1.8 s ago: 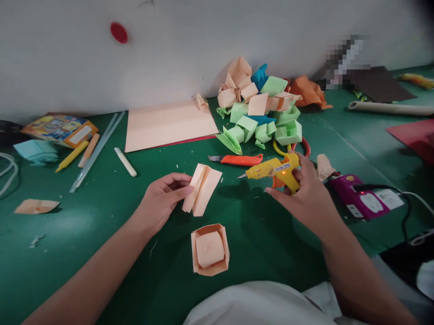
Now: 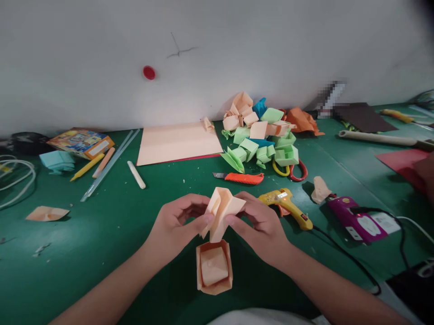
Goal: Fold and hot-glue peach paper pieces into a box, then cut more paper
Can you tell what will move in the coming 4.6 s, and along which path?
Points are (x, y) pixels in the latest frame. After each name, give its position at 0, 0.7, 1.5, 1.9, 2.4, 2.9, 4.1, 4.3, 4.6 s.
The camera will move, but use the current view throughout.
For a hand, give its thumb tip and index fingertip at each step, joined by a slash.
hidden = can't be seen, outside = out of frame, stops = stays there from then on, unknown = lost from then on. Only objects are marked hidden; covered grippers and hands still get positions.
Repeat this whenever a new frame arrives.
folded peach paper strip: (221, 213) (221, 227) (221, 228) (225, 226) (228, 226) (224, 221) (231, 221) (231, 224) (230, 230)
left hand: (214, 215)/(214, 206) (219, 220)/(209, 229) (222, 218)/(218, 224) (220, 221)/(226, 225) (217, 221)/(222, 228) (213, 209)/(214, 228) (226, 226)/(238, 228) (226, 229)/(232, 229) (223, 231)/(227, 236)
right hand: (226, 216)/(226, 223) (227, 228)/(226, 223) (224, 231)/(226, 230) (225, 231)/(230, 203) (225, 233)/(225, 218) (231, 225)/(230, 211) (228, 212)/(230, 201) (236, 219)/(231, 208) (241, 232)/(231, 226)

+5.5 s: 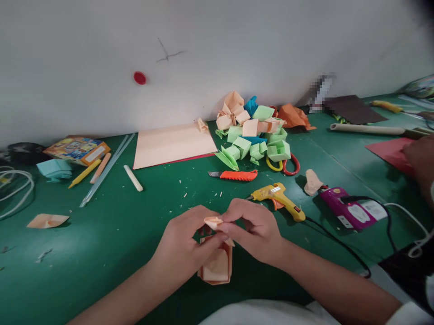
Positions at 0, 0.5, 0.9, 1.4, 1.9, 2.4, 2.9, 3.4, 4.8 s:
folded peach paper strip: (216, 226) (194, 189) (204, 192) (199, 195) (191, 177) stops
yellow hot glue gun: (275, 193) (275, 193) (275, 193) (275, 186) (248, 181) (245, 184) (242, 193) (236, 199) (233, 210)
peach paper box: (216, 262) (200, 257) stops
long translucent glue stick: (111, 167) (111, 167) (111, 167) (111, 167) (111, 167) (111, 167) (104, 174) hidden (351, 154)
left hand: (224, 227)/(218, 230) (190, 192)/(186, 184) (196, 199)/(197, 183) (193, 206)/(195, 193) (166, 191)/(169, 185) (94, 192)/(92, 191) (108, 202)/(96, 199) unknown
right hand: (221, 224)/(221, 228) (256, 193)/(258, 178) (268, 203)/(288, 180) (269, 200)/(294, 174) (244, 194)/(260, 168) (246, 194)/(258, 173) (245, 196)/(253, 175) (242, 204)/(243, 183) (279, 157)/(267, 168)

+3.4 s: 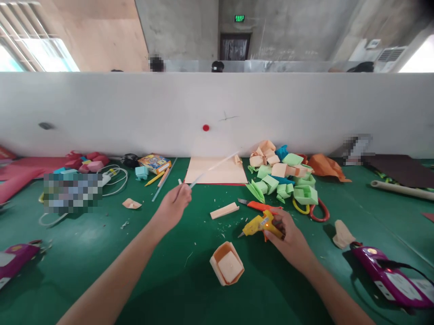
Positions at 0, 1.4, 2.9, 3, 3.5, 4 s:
yellow hot glue gun: (262, 224) (258, 233) (270, 223) stops
long translucent glue stick: hidden (371, 207) (359, 194) (349, 195) (343, 198) (350, 198)
right hand: (267, 229)/(270, 212) (302, 195)/(292, 202) (326, 192)/(317, 208) stops

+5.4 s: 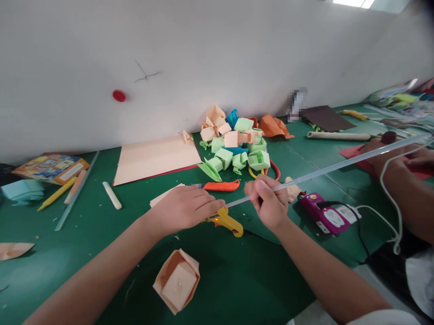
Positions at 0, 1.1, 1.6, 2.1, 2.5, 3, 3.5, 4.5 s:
yellow hot glue gun: (220, 217) (219, 211) (230, 187) (198, 194) (186, 209) (199, 197) (203, 199) (205, 196)
long translucent glue stick: (329, 169) (303, 176) (329, 258) (261, 263) (212, 262) (231, 245) (238, 243) (257, 240)
left hand: (212, 205)/(223, 204) (213, 203)/(224, 203) (213, 213)/(211, 219) (217, 226)/(211, 204) (210, 227)/(201, 206) (212, 226)/(209, 201) (206, 237)/(210, 210) (211, 232)/(209, 211)
right hand: (259, 182)/(254, 203) (220, 227)/(218, 209) (225, 205)/(231, 194) (199, 215)/(214, 209) (201, 230)/(204, 214) (210, 221)/(204, 203) (211, 222)/(209, 204) (218, 204)/(234, 222)

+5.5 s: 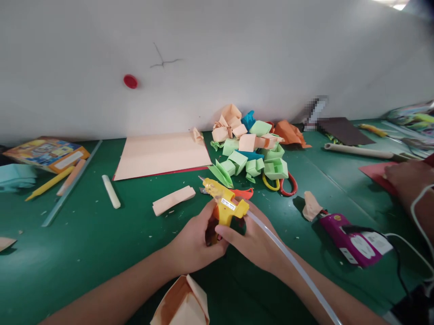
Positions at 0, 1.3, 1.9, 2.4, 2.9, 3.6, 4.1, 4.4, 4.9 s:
folded peach paper strip: (174, 200) (183, 214) (183, 222) (185, 221) (194, 229) (194, 235) stops
yellow hot glue gun: (226, 201) (226, 203) (226, 214) (229, 216) (231, 217) (230, 226) (229, 227) stops
long translucent glue stick: (298, 266) (319, 204) (313, 206) (312, 215) (313, 215) (311, 217) (310, 218) (310, 226) (310, 221)
left hand: (230, 241)/(228, 213) (166, 220)/(170, 221) (170, 225)/(173, 219) (171, 227)/(179, 216) (171, 230)/(181, 222) (172, 234)/(183, 226) (173, 236)/(183, 228) stops
right hand: (220, 222)/(223, 211) (227, 213)/(223, 225) (228, 226)/(234, 236) (229, 229)/(229, 235) (231, 228)/(244, 240) (231, 235)/(244, 240) stops

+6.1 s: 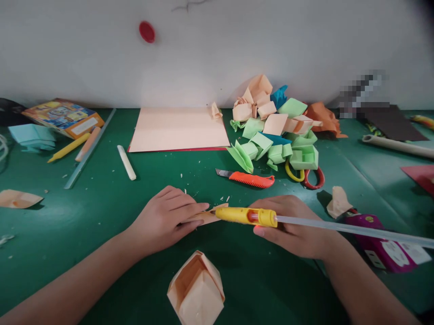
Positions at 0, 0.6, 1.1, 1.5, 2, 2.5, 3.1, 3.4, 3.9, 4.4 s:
folded peach paper strip: (206, 216) (206, 214) (202, 208) (202, 209) (205, 208) (205, 208) (205, 208) (205, 207) (207, 209) (210, 215)
yellow hot glue gun: (249, 216) (264, 214) (254, 217) (246, 214) (246, 212) (248, 209) (250, 215) (255, 213) (264, 230) (270, 208)
long translucent glue stick: (357, 230) (367, 226) (362, 239) (356, 228) (355, 219) (352, 209) (354, 227) (358, 234) (364, 238) (368, 228)
left hand: (202, 219)/(209, 207) (199, 211)/(206, 209) (192, 205)/(202, 204) (194, 205)/(203, 204) (196, 205)/(202, 202) (196, 205)/(201, 202) (195, 205)/(201, 203) (195, 205)/(201, 203) (195, 205)/(204, 205) (193, 210)/(206, 211)
right hand: (252, 226)/(251, 223) (266, 225)/(263, 219) (255, 229)/(250, 218) (248, 223)/(254, 224) (248, 220)/(259, 225) (248, 218)/(259, 223) (251, 225)/(260, 228) (254, 224)/(251, 220) (265, 238)/(257, 230) (267, 219)/(267, 219)

